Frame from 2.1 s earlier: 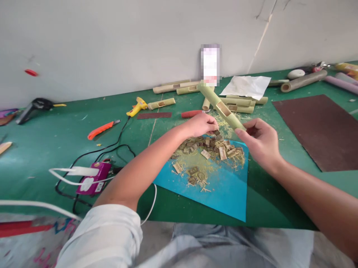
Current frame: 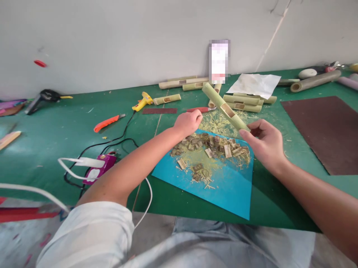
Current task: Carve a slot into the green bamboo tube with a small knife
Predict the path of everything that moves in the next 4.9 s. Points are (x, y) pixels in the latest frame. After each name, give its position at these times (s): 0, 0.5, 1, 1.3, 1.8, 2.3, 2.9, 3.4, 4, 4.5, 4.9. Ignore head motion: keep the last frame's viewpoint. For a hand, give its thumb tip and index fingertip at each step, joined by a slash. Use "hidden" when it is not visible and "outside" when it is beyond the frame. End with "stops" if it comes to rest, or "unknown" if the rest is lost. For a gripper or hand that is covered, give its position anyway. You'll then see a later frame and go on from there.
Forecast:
green bamboo tube with slot: (227, 110) (227, 109) (229, 107) (227, 109) (211, 135) (211, 144) stops
blue cutting mat: (208, 169) (208, 163) (211, 149) stops
left hand: (200, 117)/(200, 120) (211, 114)/(210, 117) (205, 102)/(205, 106) (199, 106)/(200, 112) (178, 121)/(180, 121) (189, 135)/(192, 133) (195, 137)/(197, 136) stops
right hand: (240, 131)/(247, 132) (240, 131)/(248, 132) (241, 130)/(250, 131) (240, 131)/(248, 132) (230, 147)/(236, 145) (227, 154)/(233, 153) (225, 155)/(233, 156) stops

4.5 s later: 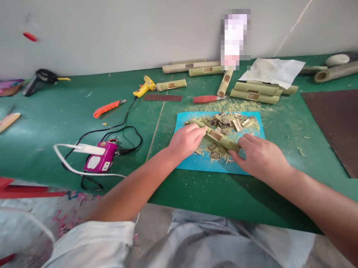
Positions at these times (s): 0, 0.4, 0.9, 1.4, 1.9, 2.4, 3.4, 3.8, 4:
left hand: (201, 129)/(203, 126) (201, 128)/(203, 126) (201, 128)/(203, 126) (201, 128)/(204, 125) (201, 129)/(204, 125) (205, 130)/(207, 127) (220, 146)/(224, 140) stops

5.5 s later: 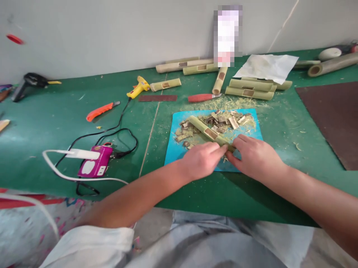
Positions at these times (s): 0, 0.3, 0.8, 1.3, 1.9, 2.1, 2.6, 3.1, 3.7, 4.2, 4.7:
left hand: (219, 148)/(223, 142) (219, 149)/(224, 142) (218, 146)/(222, 141) (220, 148)/(224, 142) (229, 155)/(233, 150) (230, 155)/(233, 151) (227, 155)/(233, 149) (222, 151)/(227, 145) (221, 149)/(225, 143) (220, 147)/(225, 141) (219, 144)/(223, 138)
right hand: (228, 150)/(236, 152) (228, 151)/(236, 152) (230, 154)/(239, 152) (229, 153)/(237, 151) (233, 152)/(238, 153) (234, 154)/(237, 154) (232, 153)/(236, 153) (230, 153)/(237, 153) (230, 153)/(237, 153) (230, 151)/(236, 149) (230, 150)/(236, 149)

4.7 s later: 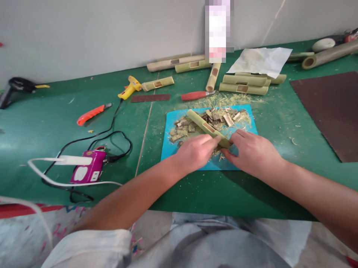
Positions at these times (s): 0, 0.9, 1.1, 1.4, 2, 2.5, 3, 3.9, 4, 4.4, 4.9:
left hand: (214, 142)/(218, 136) (217, 144)/(220, 138) (215, 141)/(218, 136) (214, 141)/(217, 134) (214, 144)/(217, 139) (210, 140)/(214, 136) (204, 134)/(208, 129) (209, 139)/(213, 134) (209, 139)/(213, 134) (210, 140)/(214, 135) (209, 143)/(215, 137)

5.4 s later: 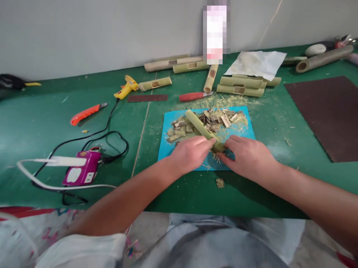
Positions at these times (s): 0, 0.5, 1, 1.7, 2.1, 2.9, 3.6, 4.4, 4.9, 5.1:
small brown sandpaper piece: hidden (206, 127) (206, 127) (200, 124) (205, 129) (213, 138) (212, 139) (216, 143) stops
left hand: (208, 140)/(212, 135) (203, 134)/(208, 129) (203, 134)/(207, 129) (203, 136)/(206, 130) (206, 140)/(211, 134) (210, 143)/(214, 139) (210, 140)/(212, 137) (215, 144)/(215, 142) (215, 145)/(215, 143) (216, 147)/(216, 144)
right hand: (220, 152)/(229, 152) (220, 186)/(224, 182) (231, 134)/(234, 129) (220, 151)/(228, 150) (220, 152)/(228, 151) (219, 152)/(229, 151) (217, 147)/(224, 142) (219, 145)/(219, 149) stops

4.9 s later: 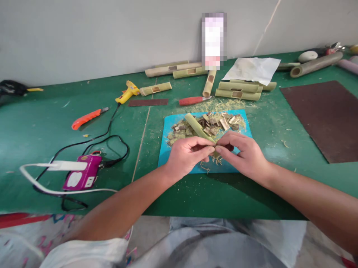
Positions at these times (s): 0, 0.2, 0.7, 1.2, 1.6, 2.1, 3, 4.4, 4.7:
left hand: (214, 149)/(214, 147) (215, 151)/(215, 148) (212, 150)/(215, 144) (213, 148)/(214, 145) (213, 146)/(214, 146) (214, 148)/(213, 150) (213, 151)/(213, 150) (211, 151)/(207, 158) (212, 150)/(210, 152)

